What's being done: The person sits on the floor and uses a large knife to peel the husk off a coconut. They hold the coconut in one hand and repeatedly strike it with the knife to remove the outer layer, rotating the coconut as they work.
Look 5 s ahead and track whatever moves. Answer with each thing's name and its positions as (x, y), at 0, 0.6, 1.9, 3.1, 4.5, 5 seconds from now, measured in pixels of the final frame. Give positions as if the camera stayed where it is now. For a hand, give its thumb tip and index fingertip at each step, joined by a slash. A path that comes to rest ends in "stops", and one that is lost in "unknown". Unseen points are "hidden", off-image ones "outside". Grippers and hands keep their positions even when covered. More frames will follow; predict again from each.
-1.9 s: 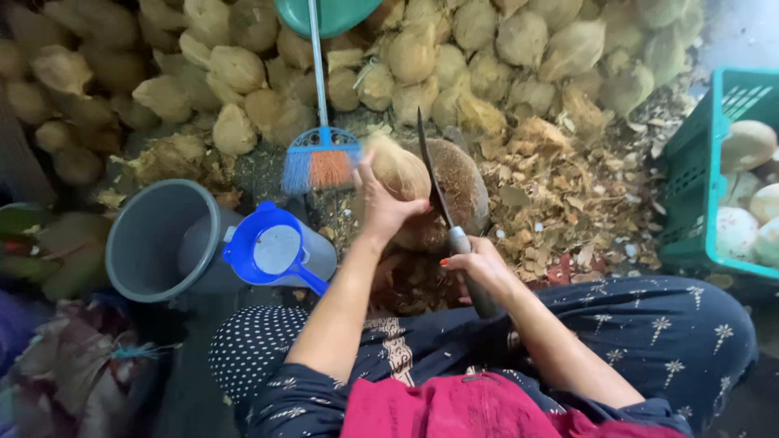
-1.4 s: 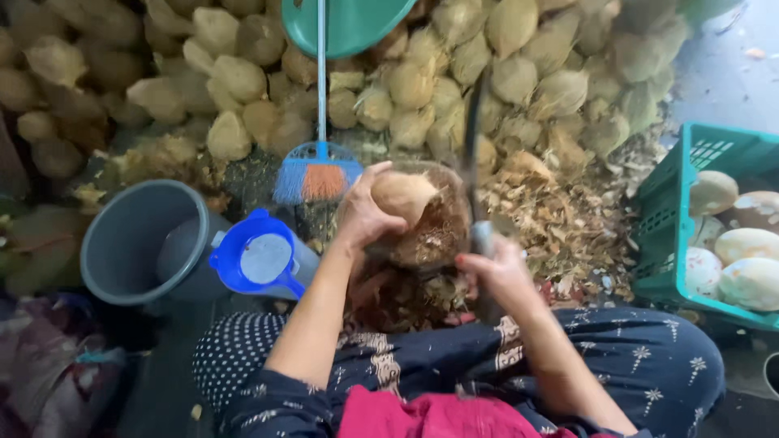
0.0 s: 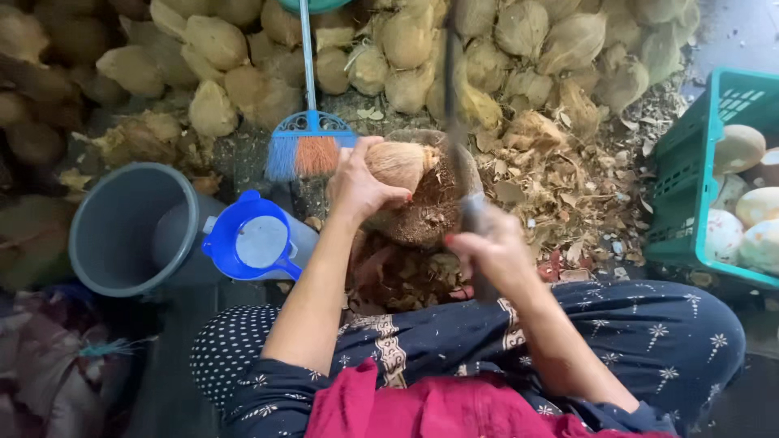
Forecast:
large curved knife: (465, 176) (577, 144) (542, 155) (437, 207) (448, 194) (436, 214)
left hand: (409, 201)/(380, 141) (409, 198)/(381, 141) (411, 197)/(379, 140) (401, 189)/(365, 137) (397, 211)/(388, 146) (402, 212)/(382, 135)
right hand: (442, 240)/(452, 239) (475, 213)/(485, 217) (470, 222)/(481, 225) (427, 260)/(436, 264) (437, 250)/(447, 253) (438, 262)/(444, 262)

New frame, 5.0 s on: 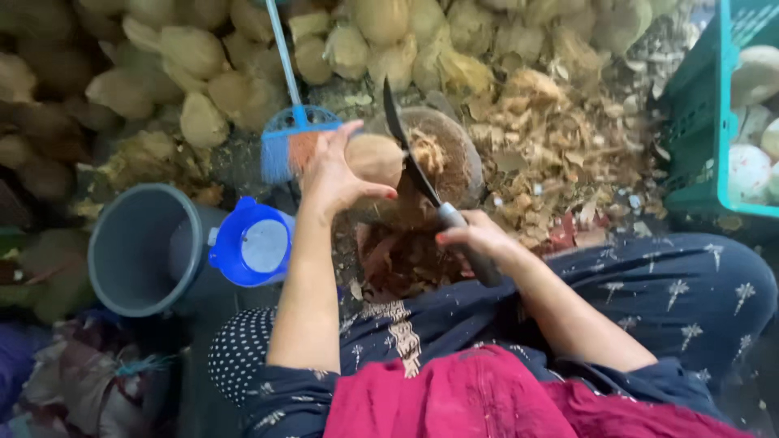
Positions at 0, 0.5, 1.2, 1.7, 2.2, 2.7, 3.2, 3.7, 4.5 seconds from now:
large curved knife: (431, 195) (463, 138) (419, 166) (428, 196) (432, 172) (438, 158) (434, 199) (486, 129) (499, 129)
left hand: (393, 198)/(362, 122) (401, 190)/(360, 133) (395, 204)/(360, 137) (391, 205)/(362, 138) (396, 203)/(375, 133) (386, 207)/(375, 137) (400, 204)/(355, 139) (389, 205)/(380, 136) (388, 206)/(381, 139)
right hand: (438, 243)/(445, 242) (433, 217)/(447, 221) (421, 242)/(432, 229) (432, 250)/(438, 247) (428, 238)/(436, 224) (435, 234)/(441, 223) (438, 251)/(443, 248) (445, 208)/(461, 203) (440, 216)/(456, 205)

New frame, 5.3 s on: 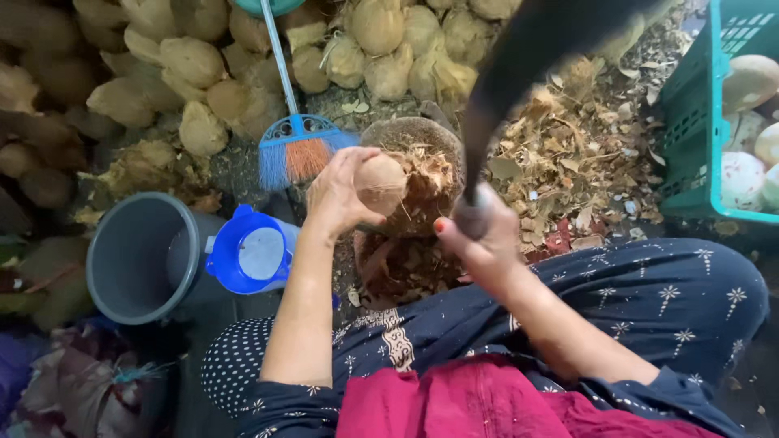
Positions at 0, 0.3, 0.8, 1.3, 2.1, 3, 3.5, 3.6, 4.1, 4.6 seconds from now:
brown fibrous coconut: (376, 184) (368, 183) (369, 174) (389, 169) (380, 191) (386, 186) (375, 183) (374, 186) (381, 197) (370, 184)
large curved knife: (476, 146) (423, 172) (427, 197) (433, 204) (425, 185) (429, 184) (437, 185) (432, 194) (423, 215) (426, 216)
left hand: (382, 228)/(378, 155) (377, 221)/(368, 153) (392, 192)/(346, 143) (416, 205)/(377, 146) (397, 226)/(369, 156) (418, 219)/(376, 152) (401, 216)/(364, 152) (399, 218)/(363, 155) (402, 238)/(380, 163) (397, 214)/(365, 156)
right hand: (433, 223)/(448, 220) (431, 246)/(435, 234) (424, 252)/(431, 249) (431, 249)/(439, 230) (431, 251)/(435, 234) (432, 249)/(440, 225) (424, 257)/(445, 252) (423, 248)/(441, 241) (425, 267)/(431, 256) (429, 268)/(434, 258)

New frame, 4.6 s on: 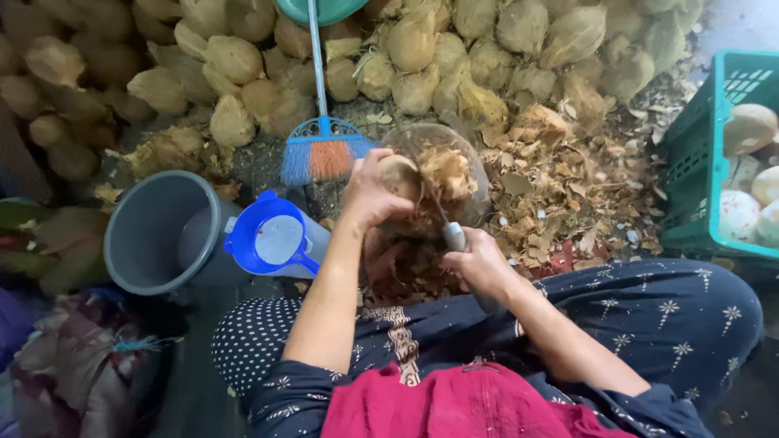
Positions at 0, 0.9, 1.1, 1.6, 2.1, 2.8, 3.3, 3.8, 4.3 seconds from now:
brown fibrous coconut: (394, 180) (398, 188) (389, 191) (390, 186) (387, 184) (359, 172) (274, 146) (255, 147) (280, 139)
large curved knife: (443, 217) (440, 198) (451, 196) (439, 212) (436, 206) (438, 214) (410, 232) (413, 233) (444, 208)
left hand: (417, 211)/(393, 154) (417, 221)/(391, 160) (404, 221)/(381, 159) (412, 212)/(383, 159) (409, 210)/(375, 154) (350, 157)/(349, 160) (229, 173)/(281, 150) (208, 174)/(257, 146) (279, 164)/(275, 147)
right hand: (441, 265)/(446, 257) (435, 248)/(445, 242) (437, 245)/(450, 243) (436, 263)/(441, 257) (432, 258)/(437, 251) (432, 256)/(439, 253) (415, 272)/(418, 273) (426, 286)/(424, 275) (449, 262)/(451, 247)

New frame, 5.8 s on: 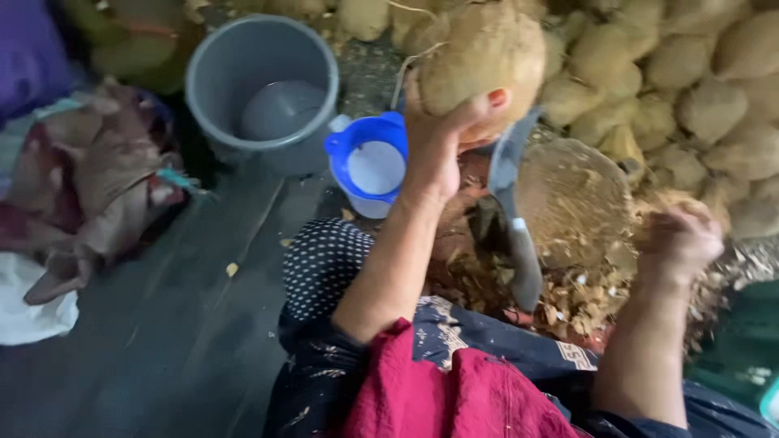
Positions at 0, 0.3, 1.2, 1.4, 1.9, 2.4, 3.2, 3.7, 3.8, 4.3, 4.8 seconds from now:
brown fibrous coconut: (481, 68) (431, 50) (550, 122) (559, 148) (574, 167) (581, 179) (583, 189) (577, 189) (582, 190) (583, 197) (584, 197)
large curved knife: (512, 209) (512, 209) (531, 240) (571, 246) (599, 243) (644, 242) (677, 252) (637, 256) (687, 248) outside outside
clump of coconut husk fibres: (682, 213) (577, 46) hidden hidden hidden hidden hidden hidden hidden hidden hidden
left hand: (490, 100)/(449, 62) (438, 80)/(397, 49) (571, 153)/(529, 84) (567, 191)/(555, 100) (577, 209)/(578, 129) (583, 224)/(598, 144) (574, 224)/(601, 162) (562, 225)/(597, 165) (566, 227)/(600, 165) (565, 224)/(603, 168) (566, 226)/(602, 171)
right hand: (675, 209)/(682, 203) (597, 53)/(604, 41) (542, 302)/(537, 284) (543, 299)/(558, 283) (563, 285)/(558, 265) (577, 281)/(591, 263) (602, 283)/(614, 279) (579, 295)/(587, 285) (603, 297)/(617, 283) (647, 292)/(662, 295) (647, 292)/(659, 293)

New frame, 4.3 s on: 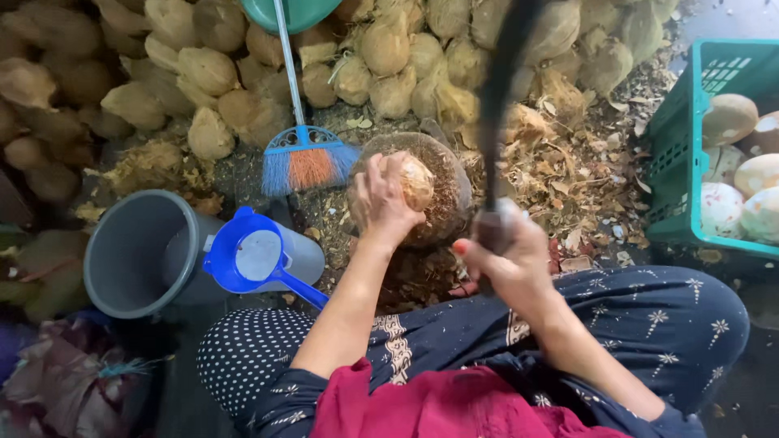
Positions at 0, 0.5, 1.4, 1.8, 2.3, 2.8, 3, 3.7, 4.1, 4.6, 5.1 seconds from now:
large curved knife: (492, 170) (511, 162) (443, 213) (438, 211) (444, 217) (434, 216) (451, 195) (494, 185) (492, 192) (450, 220) (463, 186)
right hand: (450, 247)/(466, 240) (453, 246)/(468, 238) (440, 271)/(446, 263) (442, 263)/(452, 254) (438, 267)/(448, 261) (434, 272)/(445, 265) (448, 265)/(458, 254) (444, 255)/(457, 259) (444, 263)/(458, 259) (432, 261)/(443, 267) (434, 257)/(450, 254)

